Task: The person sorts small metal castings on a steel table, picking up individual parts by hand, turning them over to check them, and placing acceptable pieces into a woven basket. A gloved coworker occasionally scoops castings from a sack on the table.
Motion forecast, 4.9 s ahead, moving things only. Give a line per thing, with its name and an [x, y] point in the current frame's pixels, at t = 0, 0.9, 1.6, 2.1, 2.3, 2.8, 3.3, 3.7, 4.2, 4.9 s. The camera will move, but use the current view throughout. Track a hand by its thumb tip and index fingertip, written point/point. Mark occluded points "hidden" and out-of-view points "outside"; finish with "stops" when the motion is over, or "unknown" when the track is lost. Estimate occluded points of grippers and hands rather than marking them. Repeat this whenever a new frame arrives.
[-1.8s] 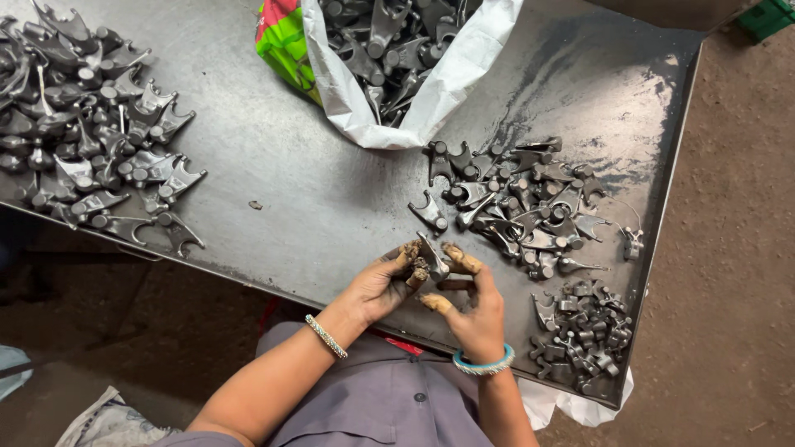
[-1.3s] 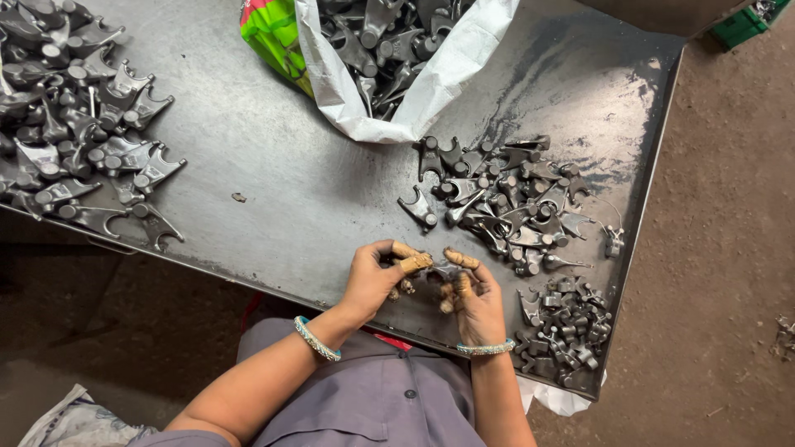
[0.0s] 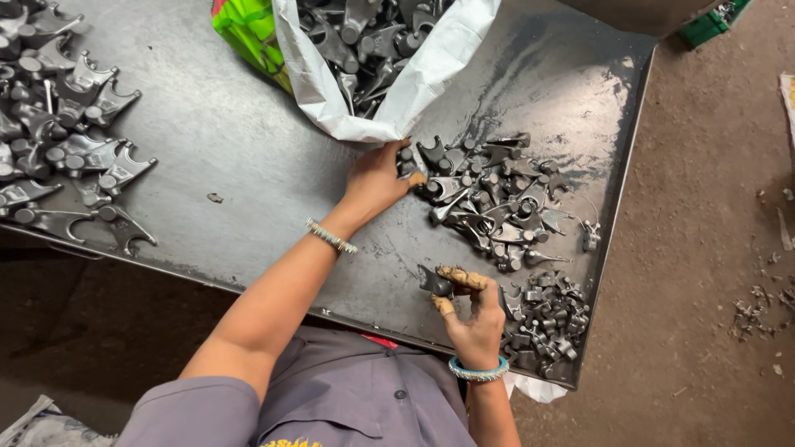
forked metal casting: [435, 282] [399, 273] [351, 250] [378, 268] hidden hidden hidden hidden hidden hidden
forked metal casting: [405, 218] [405, 218] [425, 246] [444, 265] [388, 273] [349, 259] [358, 267] [388, 292] [391, 101] hidden
forked metal casting: hidden hidden hidden hidden hidden [444, 232] [458, 268] [421, 273] hidden hidden
forked metal casting: hidden hidden hidden hidden hidden hidden hidden hidden [446, 225] [454, 276]
left hand: [427, 178]/[405, 140] [390, 251]/[408, 265] [346, 219]/[367, 232] [383, 237]/[407, 241] [387, 239]/[416, 249] [359, 225]/[387, 231] [370, 235]/[394, 239] [402, 260]/[419, 258] [377, 41]/[405, 40] [429, 264]/[431, 243]
right hand: [438, 298]/[461, 276] [446, 269]/[441, 270] [459, 249]/[452, 249] [469, 267]/[461, 263] [431, 269]/[438, 265] [424, 239]/[441, 225] [469, 288]/[470, 265] [446, 278]/[438, 264] [421, 240]/[445, 219] [471, 283]/[458, 268]

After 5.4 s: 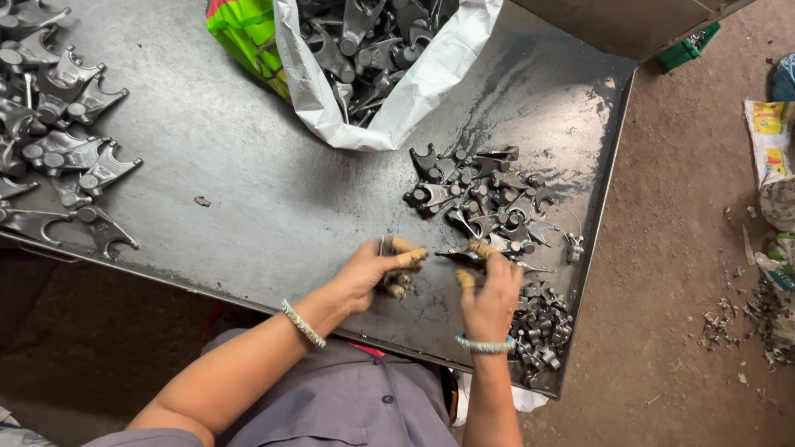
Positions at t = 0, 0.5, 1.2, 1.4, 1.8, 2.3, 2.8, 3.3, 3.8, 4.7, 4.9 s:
forked metal casting: [461, 257] [421, 288] [429, 291] [428, 290] [370, 276] hidden hidden hidden hidden hidden hidden
forked metal casting: hidden hidden [417, 239] [417, 239] [411, 237] [439, 262] [384, 292] [346, 279] hidden hidden hidden
forked metal casting: hidden hidden hidden hidden hidden [415, 274] [419, 268] [423, 263] [394, 292] [366, 272] [370, 276]
forked metal casting: hidden hidden hidden hidden hidden [407, 236] [407, 236] [407, 236] [407, 236] [442, 282] [448, 283]
left hand: [418, 250]/[422, 252] [432, 215]/[438, 173] [397, 278]/[396, 248] [387, 276]/[396, 263] [375, 251]/[391, 257] [375, 247]/[388, 246] [383, 263]/[404, 270] [356, 242]/[371, 240] [383, 253]/[406, 270] [351, 237]/[381, 257] [354, 239]/[386, 260]
right hand: [465, 274]/[482, 254] [424, 309]/[447, 287] [458, 296]/[441, 289] [456, 296]/[441, 293] [410, 230]/[447, 209] [440, 275]/[458, 243] [424, 312]/[421, 290] [410, 275]/[434, 259] [423, 272]/[433, 254] [450, 294]/[463, 278] [460, 290]/[456, 279]

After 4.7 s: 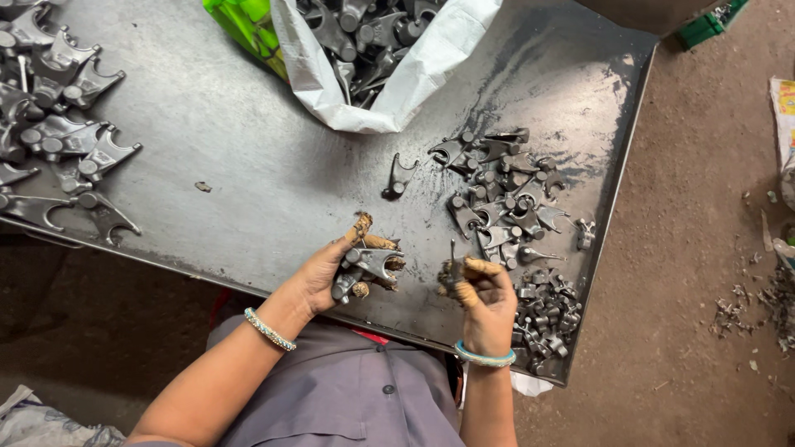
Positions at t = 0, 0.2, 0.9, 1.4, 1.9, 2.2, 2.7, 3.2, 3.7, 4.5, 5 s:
forked metal casting: [452, 271] [458, 272] [375, 261] [386, 272] hidden hidden hidden hidden hidden hidden hidden
forked metal casting: [463, 215] [463, 215] [464, 219] [467, 266] [395, 260] [387, 135] hidden hidden hidden hidden hidden
forked metal casting: [397, 179] [397, 179] [397, 179] [397, 179] [397, 179] [396, 198] [393, 229] [408, 265] [407, 253] hidden hidden
forked metal casting: hidden hidden hidden hidden hidden hidden hidden hidden hidden [427, 251] [408, 269]
forked metal casting: hidden hidden hidden hidden hidden hidden hidden [446, 154] [446, 154] [447, 156] [378, 211]
left hand: [358, 225]/[389, 246] [361, 227]/[393, 249] [355, 229]/[391, 239] [370, 234]/[408, 249] [369, 229]/[399, 234] [358, 59]/[395, 60] [418, 136]/[421, 111] [381, 244]/[389, 246] [378, 220]/[398, 233] [443, 182]/[461, 135] [398, 237]/[392, 197]
right hand: [460, 284]/[473, 266] [470, 279]/[466, 267] [448, 228]/[462, 211] [490, 269]/[496, 250] [412, 245]/[418, 232] [392, 193]/[419, 159] [400, 238]/[413, 220] [428, 278]/[434, 256] [432, 274]/[425, 264] [429, 271]/[446, 249] [430, 293]/[425, 267]

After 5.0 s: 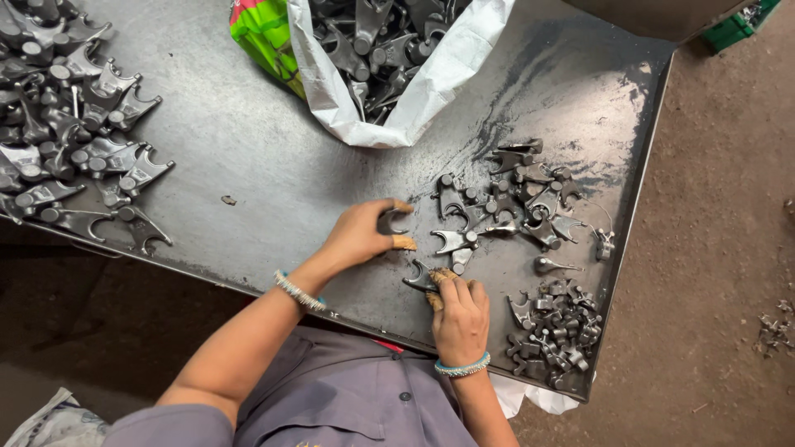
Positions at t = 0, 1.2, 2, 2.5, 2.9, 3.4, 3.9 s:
forked metal casting: [424, 278] [414, 294] [389, 266] hidden hidden hidden hidden
forked metal casting: [394, 221] [406, 268] hidden hidden hidden hidden hidden
forked metal casting: [452, 240] [452, 240] [477, 286] [393, 250] [396, 252] hidden hidden
forked metal casting: [461, 258] [461, 258] [461, 258] [428, 243] [462, 260] [424, 271] [411, 42]
left hand: [413, 246]/[407, 207] [401, 247]/[433, 265] [387, 238]/[421, 236] [373, 236]/[409, 237] [378, 235]/[414, 238] [391, 250]/[427, 258] [334, 23]/[418, 12]
right hand: [446, 302]/[441, 276] [462, 290]/[465, 282] [486, 298]/[490, 285] [443, 256]/[454, 232] [482, 279]/[475, 263] [466, 277]/[479, 258] [479, 271]/[498, 250]

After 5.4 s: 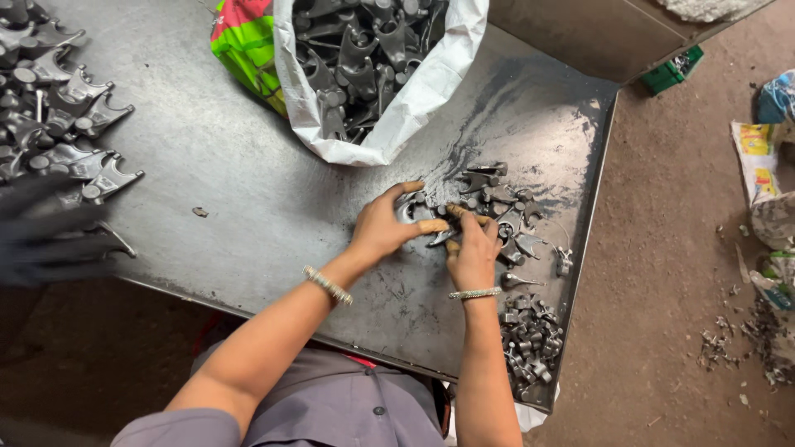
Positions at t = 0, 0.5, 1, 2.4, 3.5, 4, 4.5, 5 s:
handful of metal castings: [445, 228] [435, 280] [389, 295] [392, 276] [373, 260] [335, 250] [331, 278] [317, 299]
forked metal casting: hidden hidden hidden hidden [418, 280] [394, 243] [382, 287] [403, 295]
left hand: [436, 227]/[414, 190] [429, 251]/[434, 226] [391, 259]/[404, 264] [383, 235]/[408, 246] [349, 233]/[376, 241] [317, 224]/[339, 234] [313, 251]/[336, 261] [303, 274]/[339, 278]
right hand: [451, 243]/[458, 210] [453, 294]/[452, 287] [440, 297]/[439, 287] [450, 268]/[443, 254] [405, 279]/[416, 257] [376, 256]/[408, 231] [395, 305]/[428, 286] [403, 306]/[420, 290]

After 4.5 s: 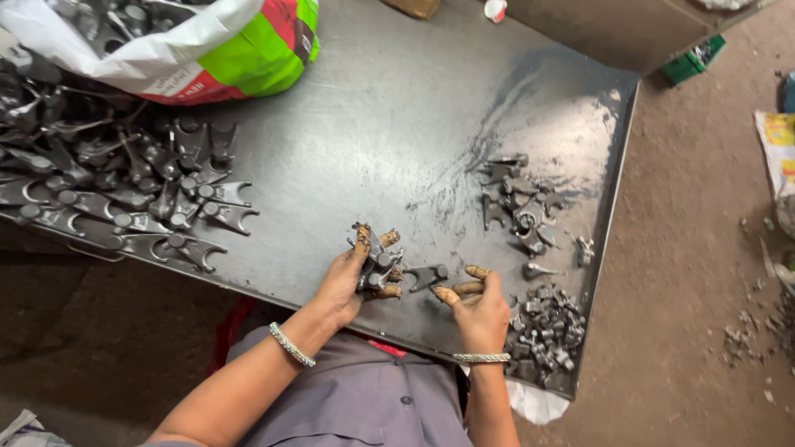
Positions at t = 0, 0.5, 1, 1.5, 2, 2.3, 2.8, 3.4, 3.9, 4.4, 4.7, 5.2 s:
handful of metal castings: [378, 267] [365, 286] [362, 287] [368, 301] [375, 302] [375, 299] [377, 297] [382, 282] [374, 288] [380, 289] [391, 285] [376, 285]
forked metal casting: [426, 276] [447, 283] [593, 439] hidden hidden hidden hidden hidden hidden hidden hidden hidden
forked metal casting: hidden hidden hidden hidden hidden hidden [435, 237] [436, 263] [469, 303] [462, 291] [451, 284] [369, 283]
left hand: [361, 240]/[381, 250] [354, 262]/[384, 267] [352, 262]/[374, 273] [358, 278]/[381, 286] [363, 274]/[392, 286] [364, 270]/[394, 283] [368, 271]/[395, 279] [372, 259]/[400, 261] [369, 262]/[386, 265] [374, 264]/[399, 267] [385, 262]/[407, 263] [366, 255]/[387, 261]
right hand: [439, 293]/[470, 274] [447, 293]/[464, 277] [583, 435]/[596, 441] [531, 275]/[580, 246] [459, 253]/[499, 216] [448, 239]/[473, 217] [438, 179]/[455, 160] [427, 292]/[450, 272] [465, 325]/[488, 311] [484, 306]/[469, 287] [481, 301]/[465, 283] [443, 272]/[432, 246]

